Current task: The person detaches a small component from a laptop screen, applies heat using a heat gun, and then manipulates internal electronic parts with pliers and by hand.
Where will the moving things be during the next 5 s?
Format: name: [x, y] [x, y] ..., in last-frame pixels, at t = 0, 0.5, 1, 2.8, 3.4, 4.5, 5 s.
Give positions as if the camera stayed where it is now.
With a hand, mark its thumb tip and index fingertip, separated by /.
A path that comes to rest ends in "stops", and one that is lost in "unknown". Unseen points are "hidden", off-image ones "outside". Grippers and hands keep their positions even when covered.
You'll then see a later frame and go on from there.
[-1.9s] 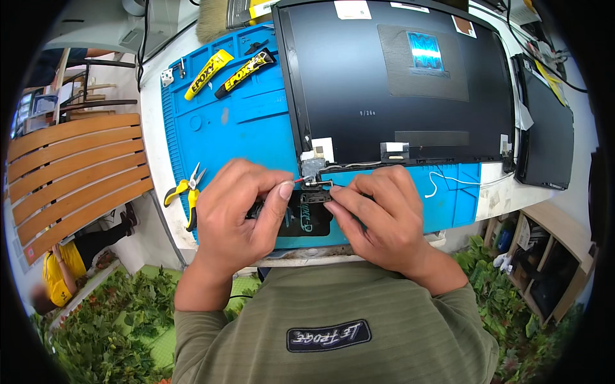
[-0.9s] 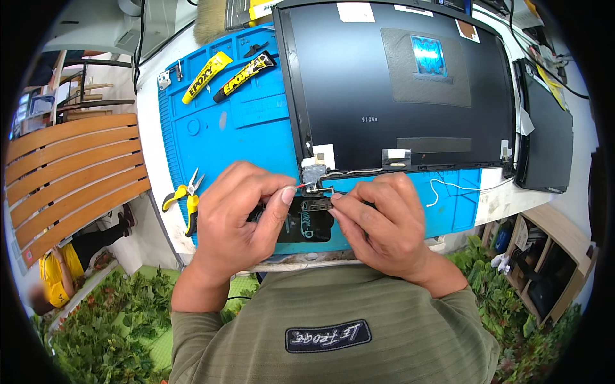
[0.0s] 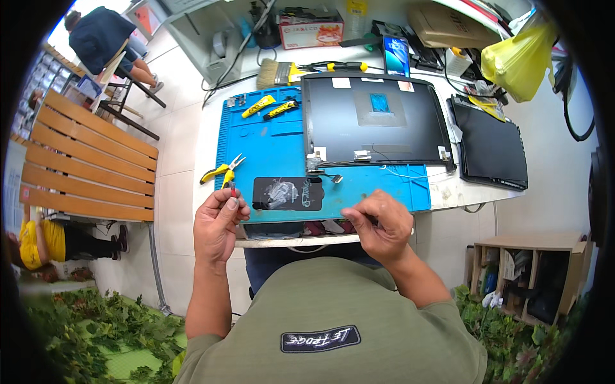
small red applicator stick: [234, 191] [260, 186] [279, 200] [255, 202] [255, 203] [249, 211] [248, 100]
black phone-shaped epoxy mixing plate: [287, 194] [287, 194] [289, 196] [284, 203] [285, 203] [280, 207] [279, 92]
left hand: [233, 201]/[235, 193] [253, 193]/[253, 186] [262, 223]/[266, 175] [244, 219]/[244, 212] [237, 222]/[244, 214] [253, 235]/[249, 198] [261, 126]/[249, 92]
right hand: [343, 210]/[353, 208] [334, 224]/[330, 208] [322, 218]/[331, 187] [316, 223]/[314, 207] [317, 223]/[315, 207] [321, 217]/[319, 203] [336, 209]/[336, 200]

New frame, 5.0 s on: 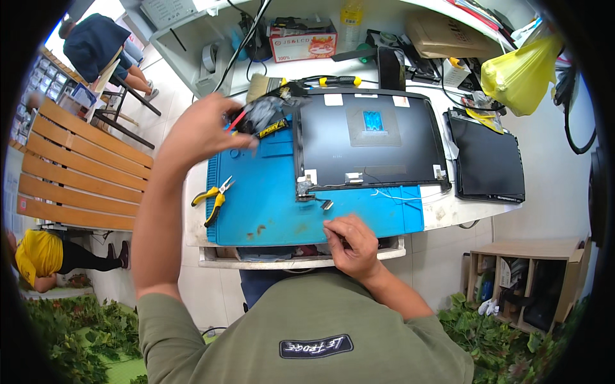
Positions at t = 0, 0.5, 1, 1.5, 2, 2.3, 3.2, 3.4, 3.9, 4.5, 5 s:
small red applicator stick: [236, 120] [252, 106] [279, 84] [279, 84] hidden hidden hidden hidden hidden hidden hidden
black phone-shaped epoxy mixing plate: [268, 110] [314, 70] stops
left hand: [249, 148]/[237, 111] [301, 63]/[291, 44] [339, 341]/[376, 214] [321, 368]/[375, 222] [333, 316]/[349, 251] [344, 299]/[361, 257] [363, 261]/[326, 253] [435, 173]/[418, 180] [422, 97]/[395, 94] [396, 93]/[402, 81] [420, 120]/[427, 115]
right hand: [326, 231]/[327, 223] [333, 231]/[329, 220] [326, 296]/[348, 211] [296, 336]/[291, 255] [301, 299]/[345, 188] [331, 286]/[435, 197] [455, 270]/[489, 261] [493, 250]/[519, 247] [509, 105]/[507, 102] [513, 97]/[511, 97] [507, 94]/[504, 94]

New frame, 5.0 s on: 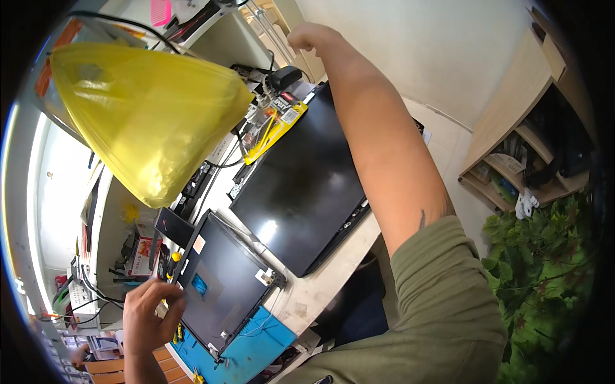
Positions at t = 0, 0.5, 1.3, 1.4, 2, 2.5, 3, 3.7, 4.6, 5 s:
left hand: [180, 303]/[177, 296] [180, 320]/[175, 311] [236, 196]/[231, 186] [229, 184]/[221, 172] [252, 116]/[248, 107] [248, 120]/[243, 114] [218, 197]/[216, 186] outside/[146, 317] [168, 373]/[183, 374] outside
right hand: [291, 43]/[294, 43] [261, 65]/[279, 71] [284, 41]/[283, 46] [286, 43]/[283, 48] [278, 74]/[274, 69] [266, 89]/[277, 84] [319, 167]/[317, 164] [116, 290]/[148, 239] unknown

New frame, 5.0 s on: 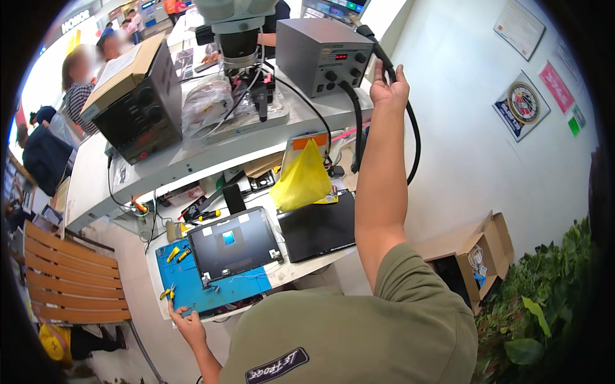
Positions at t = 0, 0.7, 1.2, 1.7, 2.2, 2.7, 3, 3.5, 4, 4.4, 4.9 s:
black hot air gun with hose: [369, 36] [223, 258] [163, 273] [180, 251] [189, 258] [179, 268] [181, 270] [172, 274] [180, 270] [178, 271] [184, 272]
light gray plastic stool: [266, 335] [266, 335] [266, 335] [269, 349] [271, 350] [256, 322] [239, 320] stops
left hand: [193, 315]/[170, 300] [145, 327]/[133, 314] [182, 284]/[176, 275] [194, 253]/[191, 250] [197, 256]/[194, 255] [183, 265]/[181, 260] [183, 266]/[183, 259] [172, 272]/[173, 264] [182, 266]/[180, 260] [180, 267]/[179, 262] [187, 266]/[186, 261]
right hand: [401, 65]/[391, 64] [299, 217]/[295, 198] [210, 301]/[211, 292] [265, 345]/[269, 337] [271, 349]/[269, 339] [260, 320]/[256, 311] [238, 299]/[231, 296] [216, 274]/[210, 276] [214, 274]/[208, 275] [214, 274]/[208, 276] [218, 274]/[210, 267]

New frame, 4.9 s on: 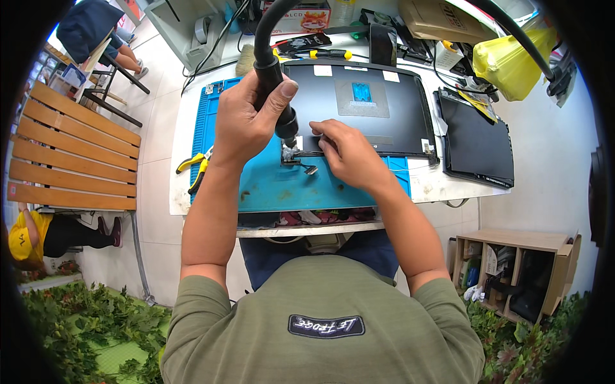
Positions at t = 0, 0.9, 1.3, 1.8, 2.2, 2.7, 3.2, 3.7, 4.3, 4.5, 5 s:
black hot air gun with hose: [277, 98] [276, 101] [274, 103] [277, 105] [290, 102] [284, 102] [274, 103] [284, 108] [279, 107] stops
left hand: [291, 85]/[285, 85] [300, 91]/[286, 94] [296, 94]/[283, 94] [298, 95]/[283, 94] [313, 93]/[297, 94] [311, 92]/[292, 95] [298, 93]/[283, 95] [305, 100]/[291, 101] [303, 98]/[288, 101] [303, 99]/[289, 101] [300, 95]/[284, 99]
right hand: [324, 144]/[313, 128] [327, 167]/[313, 152] stops

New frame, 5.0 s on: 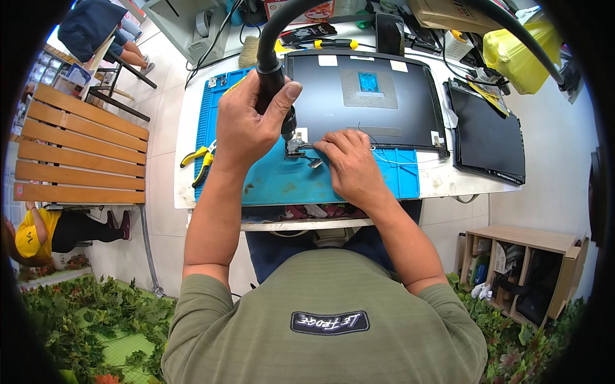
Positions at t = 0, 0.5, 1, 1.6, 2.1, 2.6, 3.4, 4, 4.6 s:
black hot air gun with hose: [277, 97] [276, 98] [284, 99] [292, 98] [295, 96] [288, 93] [275, 91] [277, 99] [290, 92]
left hand: [301, 86]/[285, 90] [300, 86]/[285, 90] [307, 91]/[290, 94] [315, 90]/[298, 90] [319, 89]/[300, 88] [312, 81]/[295, 85] [298, 82]/[283, 83] [300, 88]/[285, 91] [312, 82]/[296, 85]

